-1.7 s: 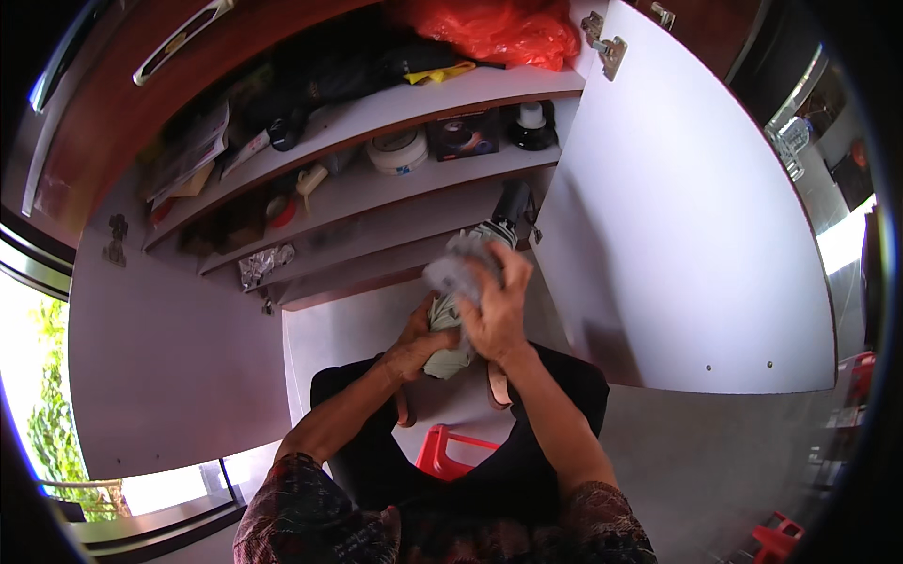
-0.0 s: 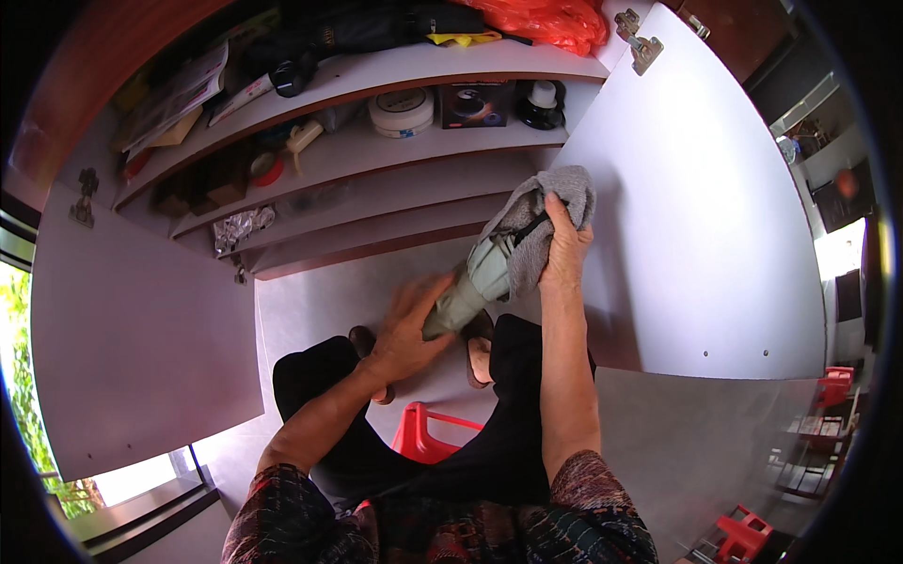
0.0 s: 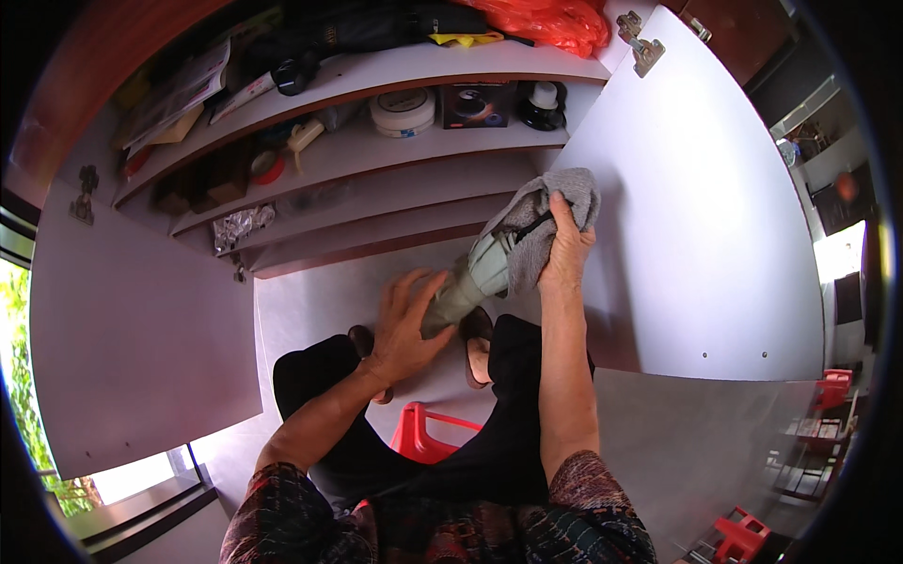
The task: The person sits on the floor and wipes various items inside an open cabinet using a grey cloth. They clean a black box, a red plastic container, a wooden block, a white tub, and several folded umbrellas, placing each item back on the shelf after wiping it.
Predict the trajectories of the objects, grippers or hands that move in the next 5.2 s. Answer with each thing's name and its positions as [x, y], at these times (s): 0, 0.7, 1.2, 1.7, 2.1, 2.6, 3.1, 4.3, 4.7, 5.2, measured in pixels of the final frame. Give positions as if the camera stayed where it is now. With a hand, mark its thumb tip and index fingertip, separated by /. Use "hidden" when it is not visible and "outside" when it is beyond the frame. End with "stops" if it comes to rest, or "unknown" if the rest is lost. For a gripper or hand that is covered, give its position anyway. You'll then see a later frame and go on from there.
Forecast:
grey cloth: [547, 217] [512, 248] [430, 247] [476, 268] [521, 235] [508, 228] [485, 350] [447, 310] [454, 273] [459, 380]
pale green folded umbrella: [488, 268] [376, 258] [429, 283] [432, 293] [452, 306] [448, 305] [404, 278] [393, 284] [375, 290] [352, 281]
left hand: [450, 329]/[447, 278] [366, 259]/[397, 247] [400, 262]/[434, 258] [423, 282]/[446, 285] [433, 293]/[466, 307] [406, 280]/[468, 306] [375, 262]/[414, 257] [378, 271]/[413, 264] [341, 271]/[402, 234] [326, 262]/[373, 230]
right hand: [553, 195]/[560, 186] [535, 212]/[518, 203] [436, 277]/[416, 252] [475, 269]/[469, 235] [522, 224]/[528, 199] [508, 211]/[506, 195] [453, 316]/[452, 298] [432, 294]/[434, 298] [449, 252]/[435, 244] [435, 359]/[427, 343]

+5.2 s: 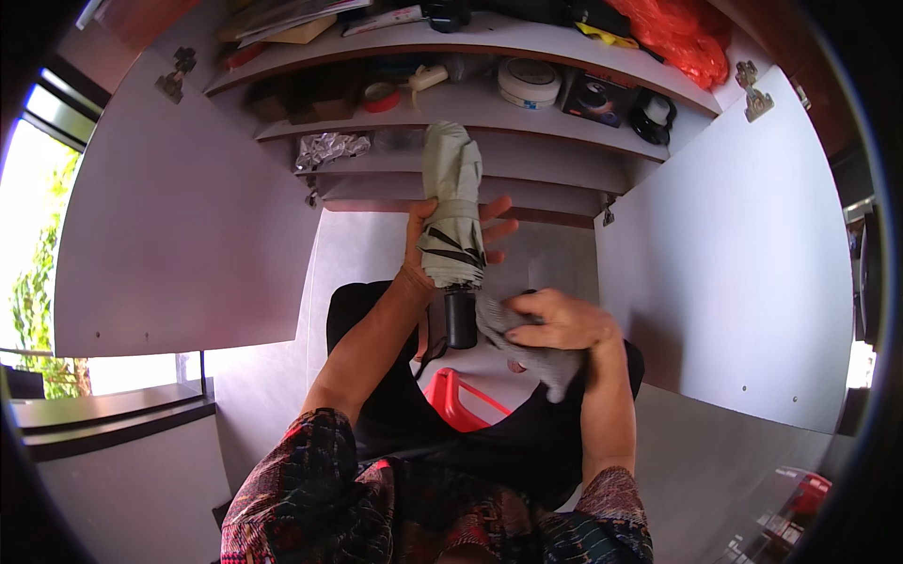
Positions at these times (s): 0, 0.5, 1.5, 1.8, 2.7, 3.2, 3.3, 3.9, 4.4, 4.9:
grey cloth: [533, 350] [518, 230] [582, 334] [557, 359] [598, 326] [589, 295] [584, 293] [631, 282] [605, 279] [599, 276]
pale green folded umbrella: [453, 226] [491, 252] [502, 249] [509, 238] [569, 261] [606, 222] [607, 222] [606, 189] [610, 189] [620, 183]
left hand: [434, 199]/[485, 184] [485, 217]/[517, 226] [491, 211]/[502, 220] [503, 213]/[505, 217] [531, 265]/[561, 240] [608, 237]/[585, 220] [611, 234]/[593, 220] [612, 190]/[592, 166] [612, 177]/[596, 162] [618, 184]/[604, 164]
right hand: [518, 322]/[511, 305] [521, 260]/[511, 221] [561, 307]/[562, 298] [516, 329]/[539, 315] [599, 278]/[596, 260] [626, 260]/[629, 252] [619, 260]/[624, 254] [648, 262]/[653, 248] [602, 276]/[614, 255] [592, 275]/[605, 250]

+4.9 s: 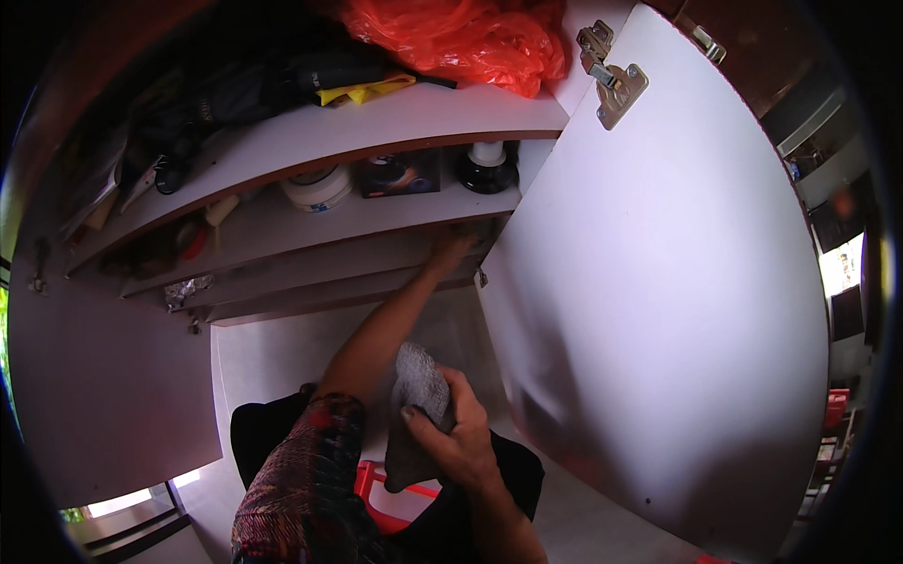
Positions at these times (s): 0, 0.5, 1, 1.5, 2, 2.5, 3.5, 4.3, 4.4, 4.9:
grey cloth: [418, 409] [404, 408] [370, 405] [358, 399] [367, 398] [412, 340] [324, 504] [474, 389] [447, 391] [397, 402]
light blue-grey folded umbrella: [242, 192] [242, 192] [242, 192] [242, 205] [242, 218] [335, 381] [310, 436] [388, 323] [402, 295] [442, 249]
left hand: [480, 234]/[463, 212] [472, 249]/[450, 221] [299, 255]/[274, 234] [276, 191]/[261, 167] [255, 243]/[236, 236] [312, 435]/[289, 398] [325, 416]/[362, 414] [411, 329]/[408, 307] [427, 296]/[419, 277] [463, 224]/[447, 210]
right hand: [406, 413]/[425, 371] [395, 406]/[413, 367] [363, 394]/[373, 359] [350, 391]/[367, 354] [360, 387]/[372, 349] [410, 356]/[429, 304] [341, 511]/[312, 510] [473, 366]/[483, 341] [438, 388]/[453, 357] [399, 429]/[390, 391]

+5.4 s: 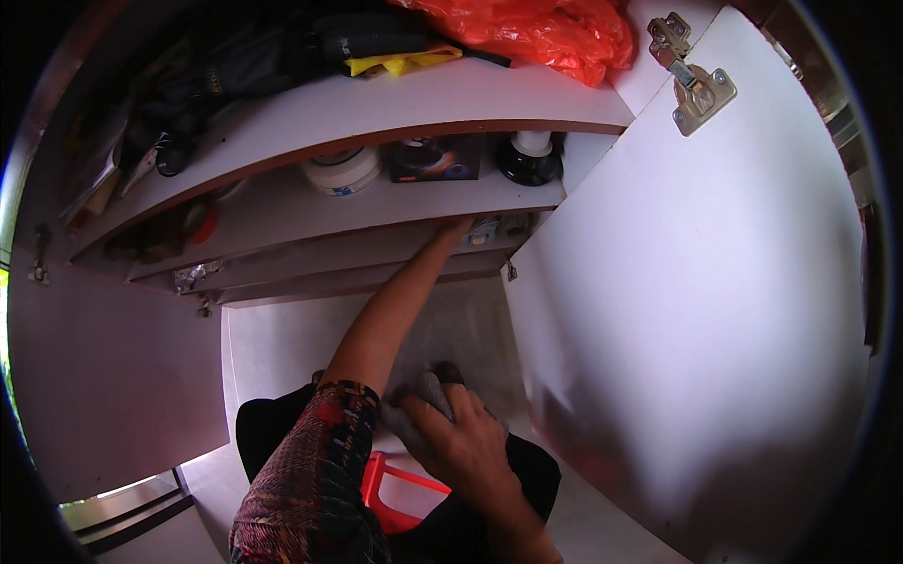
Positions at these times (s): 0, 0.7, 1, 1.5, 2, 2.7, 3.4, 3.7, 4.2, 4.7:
grey cloth: [419, 405] [396, 417] [401, 400] [380, 398] [385, 387] [387, 389] [448, 374] [533, 390] [306, 407] [450, 303]
black folded umbrella with silver-ringed handle: [261, 63] [261, 63] [261, 63] [261, 63] [310, 57] [298, 48] [391, 377] [365, 406] [347, 372] [377, 422]
left hand: [492, 212]/[476, 189] [488, 248]/[467, 207] [426, 283]/[416, 245] [219, 184]/[177, 162] [273, 82]/[293, 33] [251, 79]/[260, 38] [410, 377]/[419, 404] [391, 456]/[373, 370] [339, 372]/[372, 359] [364, 391]/[393, 378]
right hand: [418, 429]/[410, 400] [399, 428]/[388, 400] [395, 421]/[387, 385] [372, 413]/[367, 377] [377, 409]/[368, 374] [381, 408]/[376, 372] [442, 371]/[456, 336] [515, 387]/[534, 352] [311, 425]/[285, 401] [430, 305]/[450, 268]

